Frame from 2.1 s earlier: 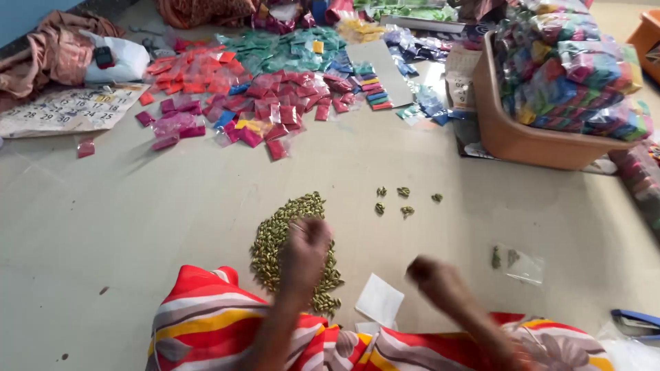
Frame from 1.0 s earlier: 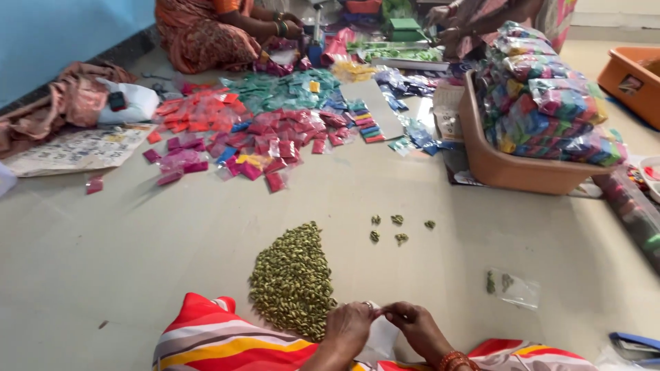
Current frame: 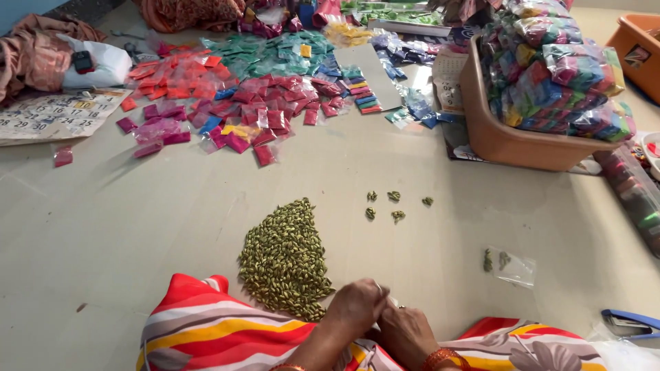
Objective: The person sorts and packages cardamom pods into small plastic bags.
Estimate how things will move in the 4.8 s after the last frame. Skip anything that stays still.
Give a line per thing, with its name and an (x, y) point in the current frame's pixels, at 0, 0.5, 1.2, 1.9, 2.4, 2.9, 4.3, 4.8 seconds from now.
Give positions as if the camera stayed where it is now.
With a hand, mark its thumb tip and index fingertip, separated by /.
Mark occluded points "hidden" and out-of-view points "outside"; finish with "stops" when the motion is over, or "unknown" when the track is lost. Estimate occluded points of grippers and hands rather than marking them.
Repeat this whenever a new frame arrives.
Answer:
small cluster of cardamom pods: (397, 215) (397, 215) (397, 215) (407, 214) (419, 257) (384, 268) hidden hidden
small clear plastic bag: (390, 306) (372, 292) (366, 280) (366, 278) (366, 278) (373, 286) (545, 271) (545, 271)
left hand: (384, 294)/(378, 294) (376, 260)/(372, 267) (348, 250)/(356, 263) (343, 249)/(357, 259) (346, 253)/(360, 262) (348, 260)/(367, 272) (370, 285)/(373, 289) (369, 274)/(370, 280)
right hand: (376, 323)/(380, 311) (389, 290)/(384, 275) (547, 190)/(433, 165) (420, 223)/(406, 209) (425, 256)/(419, 255) (387, 263)/(387, 259) (418, 283)/(417, 271) (413, 289)/(416, 295)

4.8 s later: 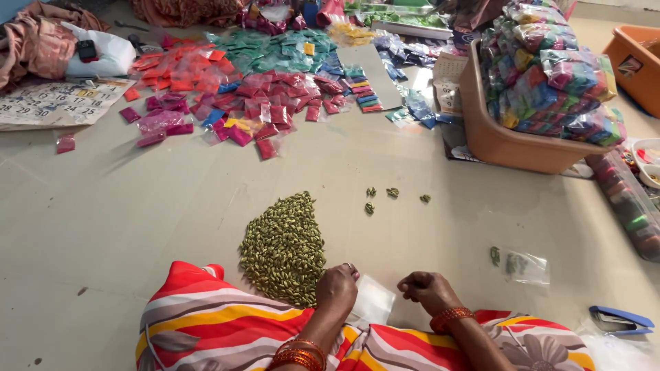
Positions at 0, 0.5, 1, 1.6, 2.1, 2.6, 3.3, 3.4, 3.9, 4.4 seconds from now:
small cluster of cardamom pods: (425, 198) (425, 198) (425, 198) (425, 198) (419, 196) (418, 256) (410, 264) (409, 258) (361, 280) (484, 252)
small clear plastic bag: (372, 296) (389, 297) (379, 297) (376, 268) (352, 254) (356, 267) (355, 270) (357, 271) (365, 278) (500, 255)
left hand: (359, 271)/(359, 276) (393, 293)/(382, 274) (367, 281)/(369, 283) (366, 249)/(359, 252) (335, 242)/(345, 252) (342, 250)/(352, 259) (341, 254)/(353, 264) (341, 254)/(353, 264) (347, 259)/(366, 271) (371, 295)/(345, 275)
right hand: (401, 286)/(404, 291) (395, 296)/(409, 292) (382, 298)/(380, 286) (363, 289)/(359, 263) (429, 210)/(417, 194) (420, 259)/(418, 256) (408, 265)/(407, 262) (408, 262)/(407, 258) (378, 256)/(382, 269) (500, 247)/(495, 245)

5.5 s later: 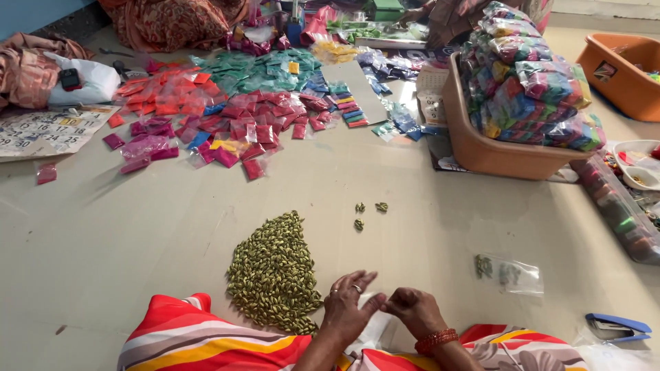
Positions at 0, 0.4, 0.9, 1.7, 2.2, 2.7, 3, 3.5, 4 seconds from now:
small cluster of cardamom pods: (359, 225) (359, 225) (359, 225) (365, 222) (392, 268) (428, 270) (388, 264) (355, 293) (471, 260)
small clear plastic bag: (375, 307) (372, 317) (375, 305) (343, 275) (347, 281) (349, 285) (349, 283) (357, 290) (488, 263)
left hand: (378, 296)/(372, 280) (362, 300)/(364, 298) (367, 303)/(367, 305) (320, 254)/(330, 261) (327, 261)/(340, 270) (331, 268)/(344, 278) (332, 267)/(345, 276) (338, 272)/(357, 281) (357, 306)/(345, 299)
right hand: (384, 303)/(388, 304) (376, 310)/(384, 308) (376, 324)/(376, 300) (376, 232)/(360, 214) (394, 267)/(389, 264) (429, 258)/(423, 257) (383, 264)/(382, 261) (363, 275)/(366, 272) (506, 256)/(508, 254)

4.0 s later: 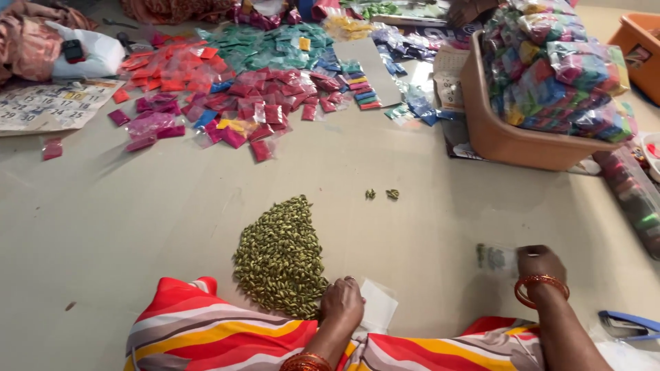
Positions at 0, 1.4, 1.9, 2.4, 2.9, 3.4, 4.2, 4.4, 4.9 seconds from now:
small cluster of cardamom pods: (392, 194) (392, 194) (392, 194) (392, 194) (394, 191) (397, 230) (372, 268) (358, 287) (366, 290)
small clear plastic bag: (374, 303) (384, 317) (376, 301) (378, 294) (354, 264) (354, 265) (360, 285) (362, 285) (370, 287)
left hand: (363, 298)/(351, 290) (376, 295)/(378, 295) (367, 293)/(364, 293) (379, 264)/(371, 267) (336, 251)/(347, 260) (335, 251)/(349, 261) (340, 262)/(356, 273) (341, 262)/(360, 273) (350, 262)/(371, 276)
right hand: (518, 252)/(520, 250) (383, 301)/(396, 299) (382, 315)/(377, 295) (368, 300)/(368, 270) (403, 215)/(391, 192) (406, 237)/(396, 230) (372, 268)/(371, 261) (381, 262)/(382, 258) (387, 264)/(389, 265)

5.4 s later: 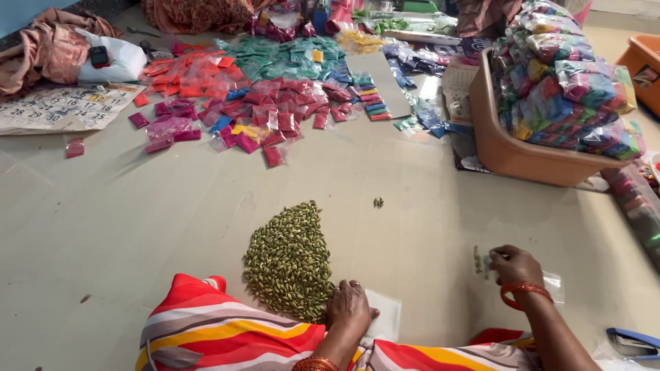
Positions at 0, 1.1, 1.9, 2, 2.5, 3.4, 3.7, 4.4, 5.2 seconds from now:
small cluster of cardamom pods: (378, 202) (378, 202) (378, 202) (378, 202) (382, 199) (437, 272) (430, 288) (363, 299) (468, 255)
small clear plastic bag: (379, 312) (390, 318) (381, 302) (377, 296) (360, 282) (367, 293) (364, 289) (366, 297) (483, 261)
left hand: (379, 309)/(352, 288) (385, 307)/(388, 301) (386, 269)/(375, 269) (371, 262)/(368, 270) (337, 262)/(353, 274) (345, 270)/(361, 282) (341, 270)/(358, 281) (347, 274)/(366, 285) (368, 314)/(360, 291)
right hand: (491, 256)/(494, 252) (393, 308)/(400, 305) (367, 315)/(378, 282) (364, 299)/(367, 275) (391, 218)/(378, 195) (448, 259)/(432, 257) (432, 264)/(424, 272) (384, 270)/(388, 268) (483, 237)/(488, 234)

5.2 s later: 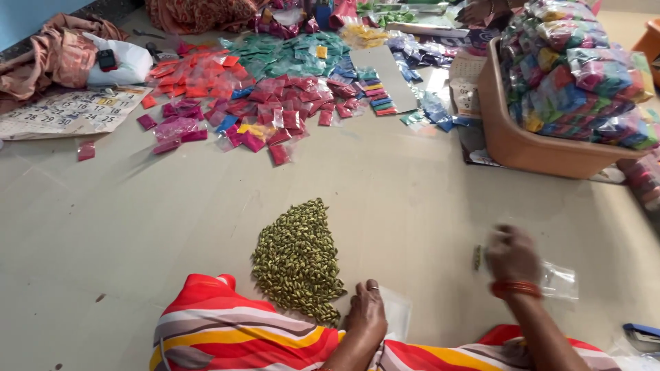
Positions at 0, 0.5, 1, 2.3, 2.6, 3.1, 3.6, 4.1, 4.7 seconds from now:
small clear plastic bag: (392, 311) hidden hidden (389, 321) (394, 306) (403, 305) (381, 298) (384, 318) (368, 324)
handful of cardamom pods: (325, 311) (321, 286) (368, 247) (396, 265) stops
left hand: (379, 314)/(370, 291) (381, 353)/(377, 341) (399, 359)/(391, 354) (381, 296)/(380, 298) (392, 303)/(387, 306) (404, 308)/(400, 310) (380, 274)/(380, 282) (383, 319)/(369, 303) (279, 244)/(259, 233)
right hand: (494, 236)/(499, 232) (327, 320)/(309, 310) (363, 280)/(360, 273) (400, 315)/(398, 306) (398, 325)/(396, 311) (396, 334)/(400, 316) (388, 307)/(387, 285) (434, 273)/(423, 264) (437, 282)/(435, 275)

